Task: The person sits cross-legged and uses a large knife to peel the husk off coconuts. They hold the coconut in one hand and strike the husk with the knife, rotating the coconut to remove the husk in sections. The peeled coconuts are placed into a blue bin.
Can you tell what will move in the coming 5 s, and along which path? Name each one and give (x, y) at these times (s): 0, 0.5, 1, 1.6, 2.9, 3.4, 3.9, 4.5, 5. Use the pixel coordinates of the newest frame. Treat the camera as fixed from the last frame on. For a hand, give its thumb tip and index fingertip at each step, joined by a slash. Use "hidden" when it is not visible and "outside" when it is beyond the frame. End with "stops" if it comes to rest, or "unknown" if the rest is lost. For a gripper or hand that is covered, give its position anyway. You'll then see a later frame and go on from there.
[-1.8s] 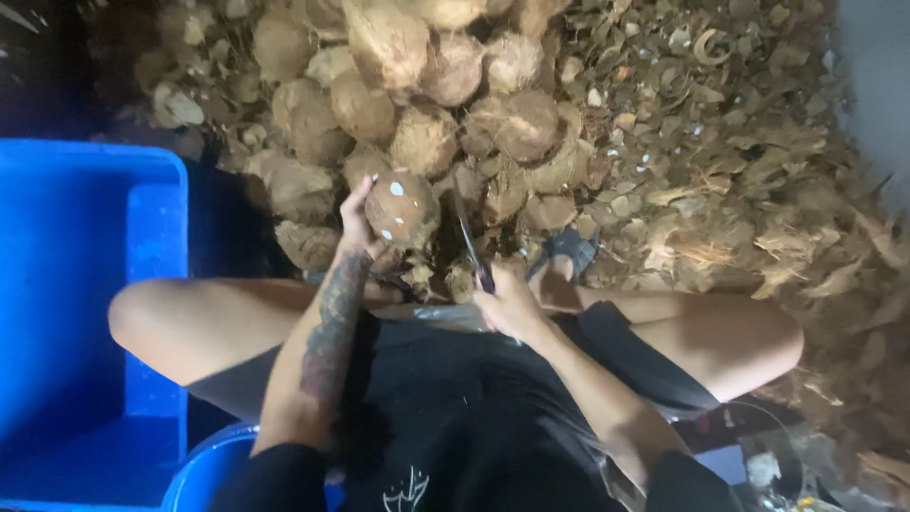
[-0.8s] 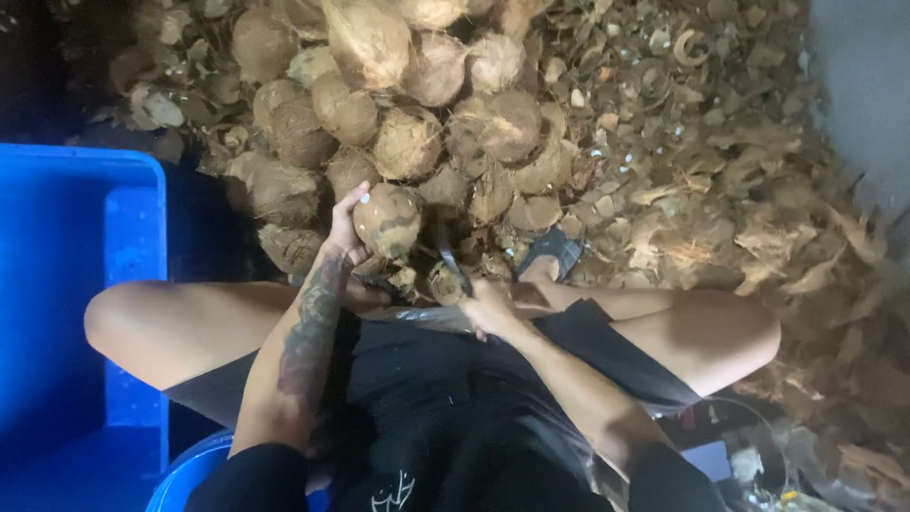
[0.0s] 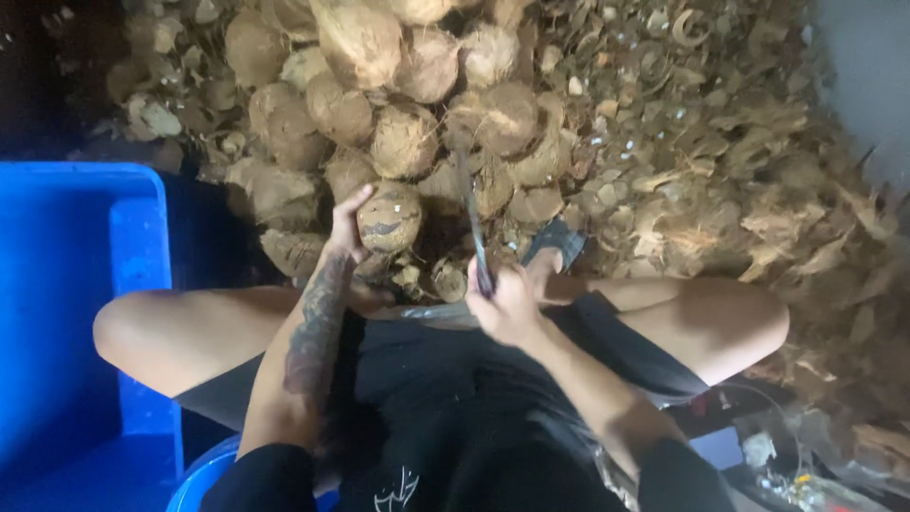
large curved knife: (473, 228) (449, 239) (450, 253) (476, 253) (463, 226) (448, 246) (452, 264) (452, 262) (425, 249)
left hand: (367, 183)/(392, 185) (358, 189)/(383, 187) (373, 185)/(394, 189) (367, 185)/(394, 189) (352, 181)/(380, 177) (360, 186)/(383, 184) (347, 183)/(375, 178) (358, 183)/(379, 180) (364, 188)/(376, 185)
right hand: (467, 292)/(473, 292) (448, 308)/(453, 320) (454, 286)/(463, 304) (467, 292)/(480, 302) (462, 283)/(466, 291) (449, 294)/(457, 295) (447, 290)/(451, 294) (454, 298)/(454, 298) (443, 294)/(447, 279)

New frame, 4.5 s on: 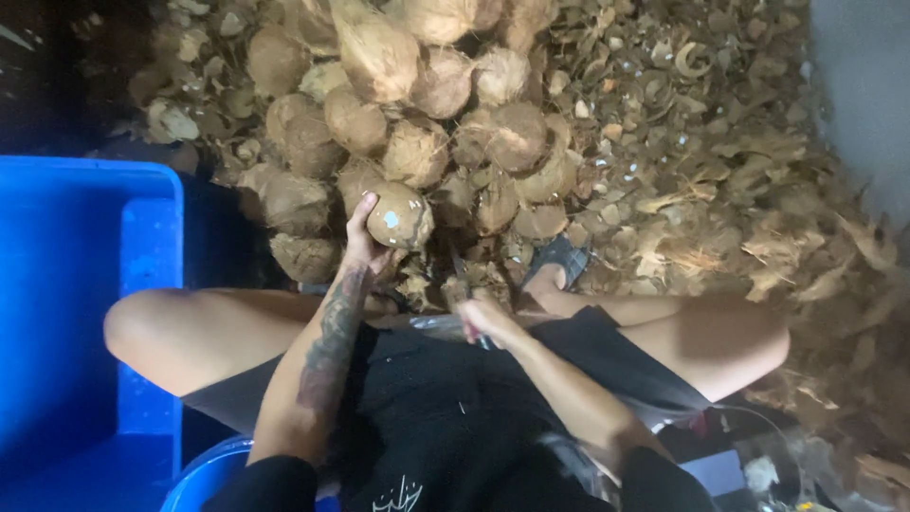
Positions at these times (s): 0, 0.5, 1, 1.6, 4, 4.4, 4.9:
round brown coconut with white patches: (398, 216) (397, 220) (393, 223) (397, 234) (391, 221) (384, 208) (378, 209)
large curved knife: (461, 274) (435, 260) (439, 258) (445, 265) (446, 259) (435, 254) (525, 348)
left hand: (373, 194)/(392, 192) (378, 199)/(389, 196) (369, 202)/(386, 198) (379, 200)/(401, 202) (357, 196)/(381, 194) (355, 188)/(381, 185) (347, 189)/(373, 186)
right hand: (462, 310)/(461, 310) (451, 305)/(456, 291) (436, 306)/(445, 315) (467, 305)/(468, 293) (455, 312)/(461, 326) (444, 316)/(447, 321) (445, 333)/(445, 310)

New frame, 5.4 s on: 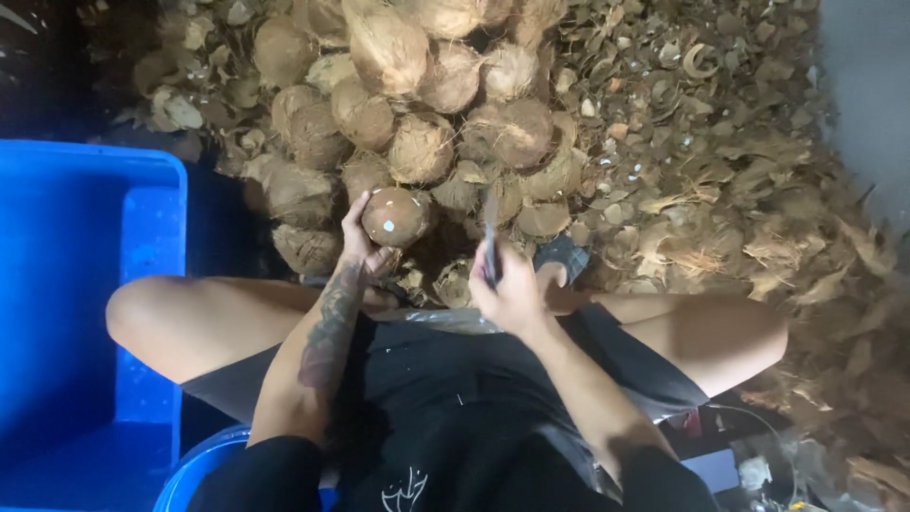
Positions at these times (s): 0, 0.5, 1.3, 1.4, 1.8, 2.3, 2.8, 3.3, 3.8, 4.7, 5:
round brown coconut with white patches: (394, 218) (391, 215) (403, 215) (398, 219) (397, 227) (391, 197) (403, 229) (397, 233) (406, 236) (427, 248) (441, 253)
large curved knife: (491, 242) (444, 260) (510, 249) (522, 269) (439, 258) (439, 247) (455, 257) (423, 267) (437, 244) (460, 239) (455, 262)
left hand: (366, 193)/(386, 195) (360, 186)/(387, 190) (370, 189)/(395, 183) (355, 189)/(393, 177) (382, 200)/(395, 205) (355, 178)/(396, 168) (388, 201)/(399, 195) (389, 199)/(402, 206) (396, 211)/(407, 213) (430, 236)/(431, 219) (439, 248)/(439, 220)
right hand: (480, 278)/(480, 273) (455, 326)/(462, 323) (472, 313)/(481, 315) (475, 322)/(487, 326) (463, 311)/(469, 306) (446, 313)/(453, 310) (461, 308)/(470, 316) (468, 316)/(467, 290) (462, 283)/(460, 254) (478, 277)/(482, 255) (485, 286)/(480, 255)

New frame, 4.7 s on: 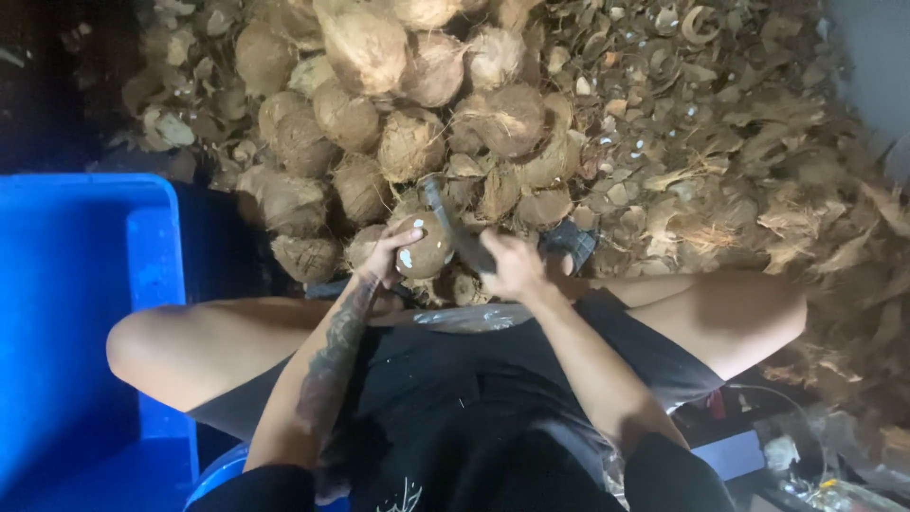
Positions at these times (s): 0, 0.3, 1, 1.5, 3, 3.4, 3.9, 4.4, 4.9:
round brown coconut with white patches: (422, 245) (437, 248) (427, 246) (439, 267) (430, 259) (445, 256) (446, 263) (457, 259) (432, 258)
large curved knife: (456, 232) (454, 255) (450, 248) (555, 195) (450, 238) (477, 226) (452, 269) (470, 261) (587, 208)
left hand: (423, 232)/(424, 214) (434, 244)/(433, 214) (425, 233)/(424, 213) (424, 281)/(458, 226) (448, 268)/(439, 240) (455, 286)/(451, 222) (460, 278)/(452, 229) (471, 274)/(464, 225) (433, 282)/(447, 219)
right hand: (478, 268)/(480, 246) (486, 277)/(479, 246) (467, 281)/(467, 252) (538, 225)/(544, 226) (461, 271)/(465, 226) (478, 245)/(479, 218) (480, 291)/(465, 230) (500, 272)/(487, 234) (567, 219)/(569, 231)

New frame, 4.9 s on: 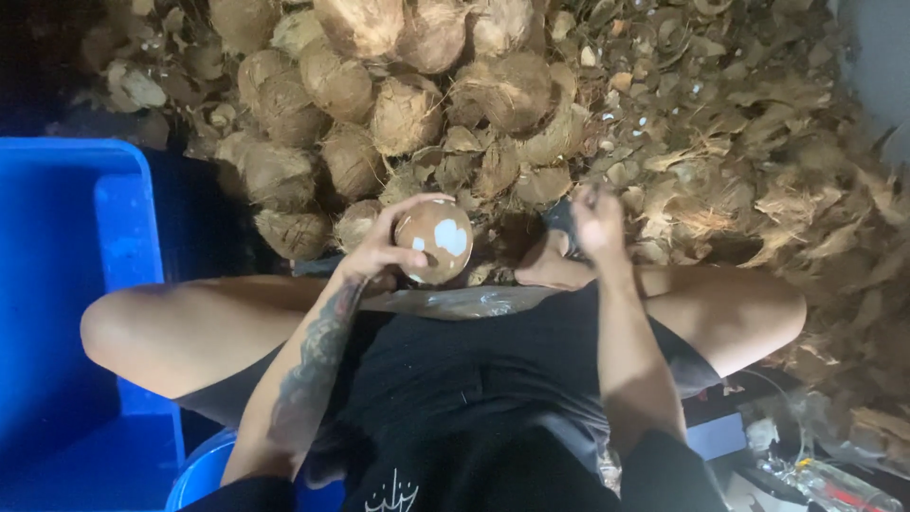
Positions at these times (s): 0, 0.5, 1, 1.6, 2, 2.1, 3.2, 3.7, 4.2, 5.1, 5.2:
large curved knife: (591, 192) (454, 245) (589, 181) (456, 247) (591, 187) (538, 201) (448, 248) (496, 216) (446, 250) (506, 197) (457, 234)
left hand: (433, 268)/(448, 200) (462, 260)/(459, 213) (445, 282)/(456, 211) (466, 261)/(463, 211) (440, 285)/(460, 212) (444, 269)/(457, 210) (441, 247)/(434, 216) (453, 264)/(451, 212) (456, 258)/(454, 211) (437, 253)/(436, 198) (450, 257)/(443, 201)
right hand: (570, 202)/(571, 215) (481, 271)/(486, 248) (569, 207)/(569, 214) (488, 272)/(486, 242) (572, 218)/(573, 215) (534, 238)/(537, 232) (474, 276)/(483, 254) (524, 248)/(526, 239) (475, 276)/(482, 259) (515, 240)/(522, 230) (485, 269)/(491, 249)

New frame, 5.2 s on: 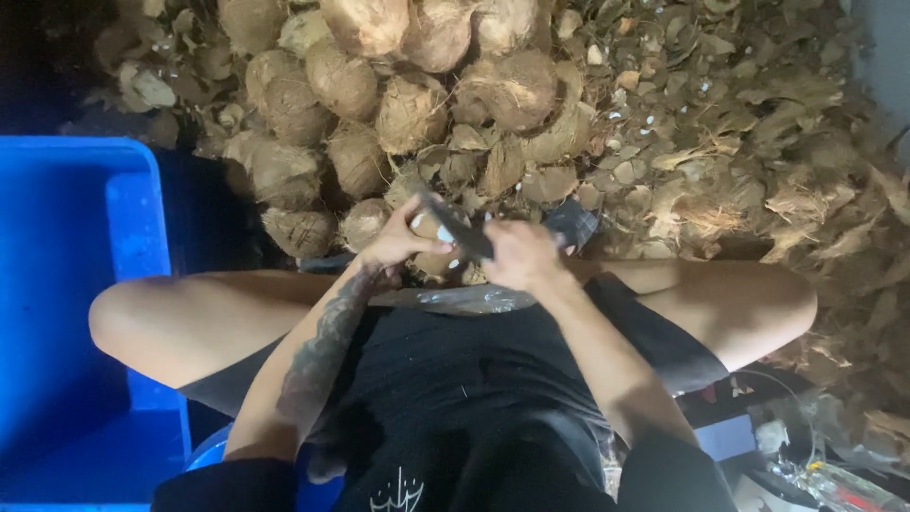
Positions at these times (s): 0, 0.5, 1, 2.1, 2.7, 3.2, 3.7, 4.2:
round brown coconut with white patches: (437, 239) (451, 260) (445, 245) (441, 240) (438, 257) (453, 247) stops
large curved knife: (459, 232) (537, 200) (447, 255) (447, 252) (579, 199) (449, 255) (471, 245) (465, 243)
left hand: (452, 255)/(446, 199) (455, 296)/(465, 235) (461, 262)/(459, 227) (453, 257)/(448, 213) (442, 297)/(456, 234) (458, 264)/(466, 216) (461, 270)/(469, 219) (473, 266)/(468, 222)
right hand: (488, 267)/(493, 247) (531, 236)/(542, 236) (476, 283)/(483, 260) (480, 276)/(481, 252) (566, 219)/(567, 219) (481, 283)/(490, 259) (505, 268)/(509, 251) (492, 275)/(498, 255)

